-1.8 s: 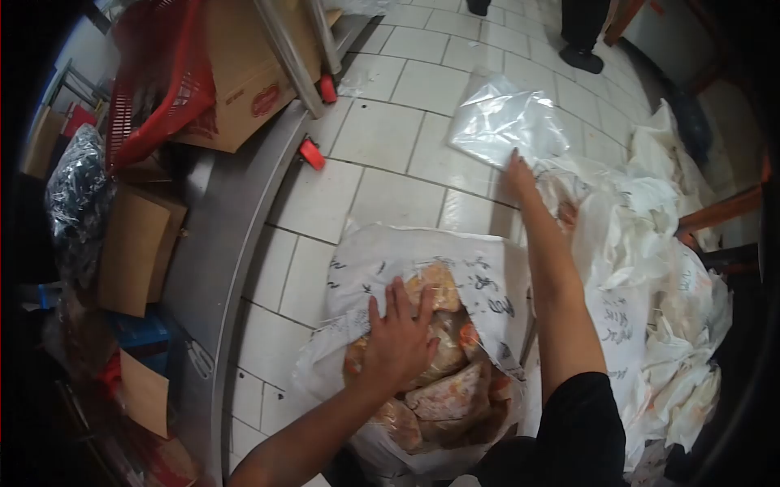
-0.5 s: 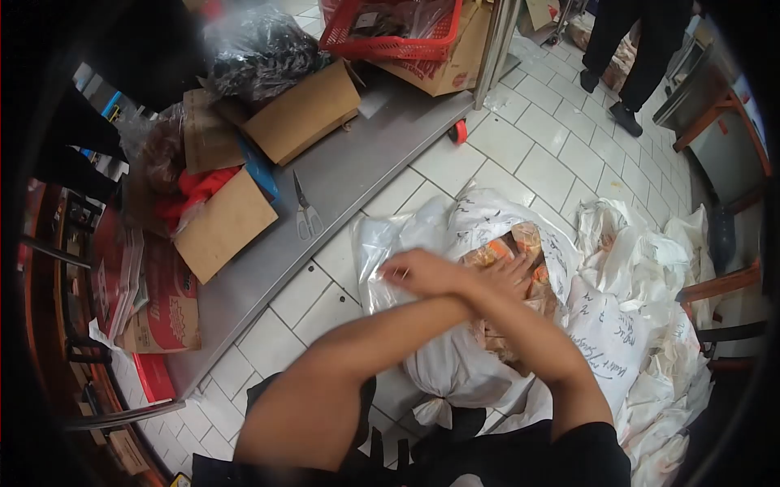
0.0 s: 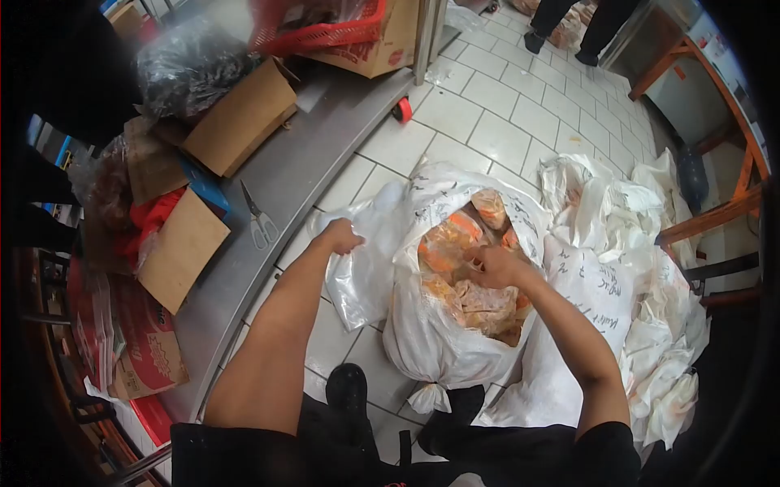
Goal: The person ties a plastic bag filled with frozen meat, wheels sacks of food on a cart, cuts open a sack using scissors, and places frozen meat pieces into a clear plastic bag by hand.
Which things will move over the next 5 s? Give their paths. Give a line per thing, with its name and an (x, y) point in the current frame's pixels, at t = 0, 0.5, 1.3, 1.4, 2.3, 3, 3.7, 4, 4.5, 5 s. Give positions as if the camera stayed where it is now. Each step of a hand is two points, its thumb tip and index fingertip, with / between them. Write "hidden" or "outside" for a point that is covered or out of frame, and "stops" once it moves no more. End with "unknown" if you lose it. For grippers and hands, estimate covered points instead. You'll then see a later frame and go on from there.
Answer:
stack of clear plastic bags: (363, 258) (338, 280) (340, 283) (337, 285) (345, 296) stops
single clear plastic bag: hidden hidden (338, 266) (336, 268) (306, 208) (590, 246) (607, 244) (580, 204) (571, 249) (566, 186)
left hand: (364, 243)/(352, 242) (299, 259)/(296, 258) (330, 243)/(332, 236) (328, 233)/(332, 230) (297, 227)/(294, 219) (563, 186)/(528, 179) (653, 72)/(638, 91) (581, 47)/(563, 60) (614, 87)/(597, 117) (545, 60)/(518, 61)
right hand: (469, 266)/(470, 262) (454, 279)/(454, 279) (456, 281)/(459, 281) (455, 282)/(458, 282) (289, 255)/(306, 238) (649, 136)/(653, 117) (657, 108)/(631, 106) (648, 99)/(645, 99) (634, 116)/(639, 106) (616, 97)/(629, 99)

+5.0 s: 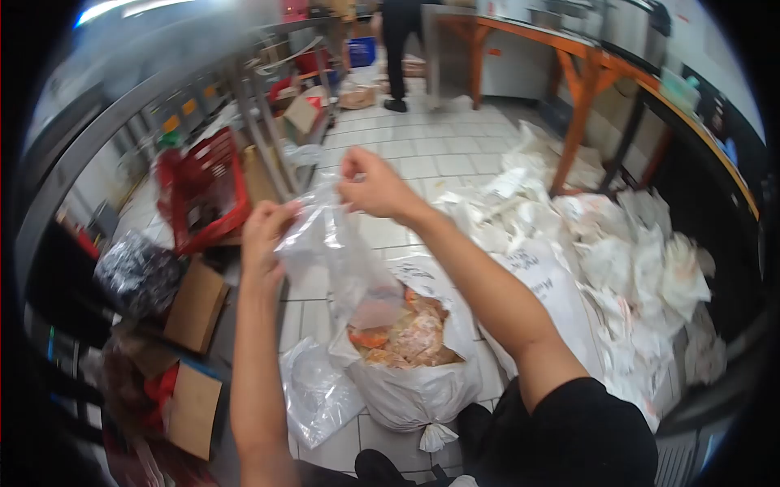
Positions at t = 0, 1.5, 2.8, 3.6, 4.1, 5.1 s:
single clear plastic bag: (341, 250) (326, 236) (337, 227) (395, 239) (340, 278) (314, 259)
left hand: (292, 204)/(282, 214) (270, 242)/(266, 215) (266, 229)/(269, 226) (342, 303)/(314, 226) (276, 241)/(273, 245) (233, 273)/(231, 264)
right hand: (333, 188)/(346, 177) (353, 179)/(363, 179) (384, 184)/(388, 184) (392, 151)/(411, 132) (393, 226)/(394, 211) (384, 202)/(344, 190)

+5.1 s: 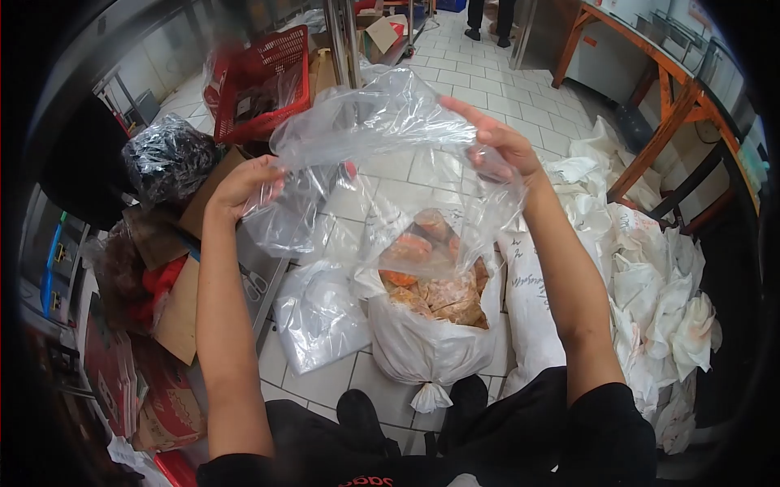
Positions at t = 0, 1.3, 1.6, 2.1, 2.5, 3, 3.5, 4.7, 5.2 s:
single clear plastic bag: (384, 170) (324, 193) (307, 217) (315, 222) (315, 223) (333, 217) (349, 289) (315, 279) (307, 275)
pale frozen meat pack: (451, 296) (451, 296) (451, 296) (460, 309) (467, 304) (459, 211) (316, 279) (352, 262) (330, 264)
orange-striped frozen meat pack: (406, 253) (406, 253) (406, 253) (406, 253) (406, 253) (406, 253) (406, 253) (394, 260) (408, 232)
left hand: (279, 165)/(278, 156) (226, 131)/(233, 128) (284, 131)/(285, 122) (300, 143)/(296, 135) (301, 147)/(297, 138) (338, 152)/(323, 128) (440, 299)/(446, 248) (284, 271)/(263, 227) (280, 255)/(263, 220)
right hand: (493, 131)/(445, 105) (468, 174)/(467, 163) (456, 312)/(436, 276) (460, 329)/(442, 291) (474, 318)/(452, 296) (485, 217)/(460, 200) (350, 292)/(344, 266) (387, 261)/(384, 237) (424, 242)/(431, 208)

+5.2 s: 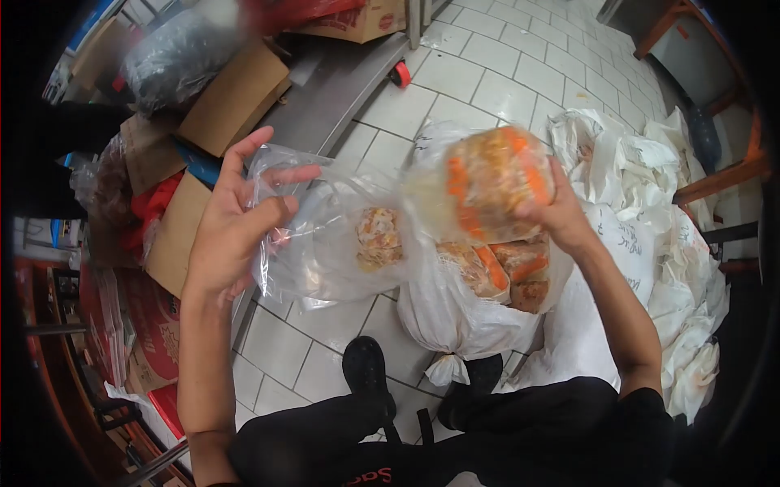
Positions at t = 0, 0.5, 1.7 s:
single clear plastic bag: (331, 231) (352, 241) (353, 235)
pale frozen meat pack: (379, 237) (402, 229) hidden
orange-striped frozen meat pack: (494, 183) (382, 244) (370, 256)
orange-striped frozen meat pack: (475, 268) (475, 268) (375, 238)
left hand: (289, 200)/(271, 133) (298, 228)/(289, 165) (305, 196)/(287, 169)
right hand: (517, 207)/(523, 154) (467, 252)/(468, 223) (389, 271)/(374, 235)

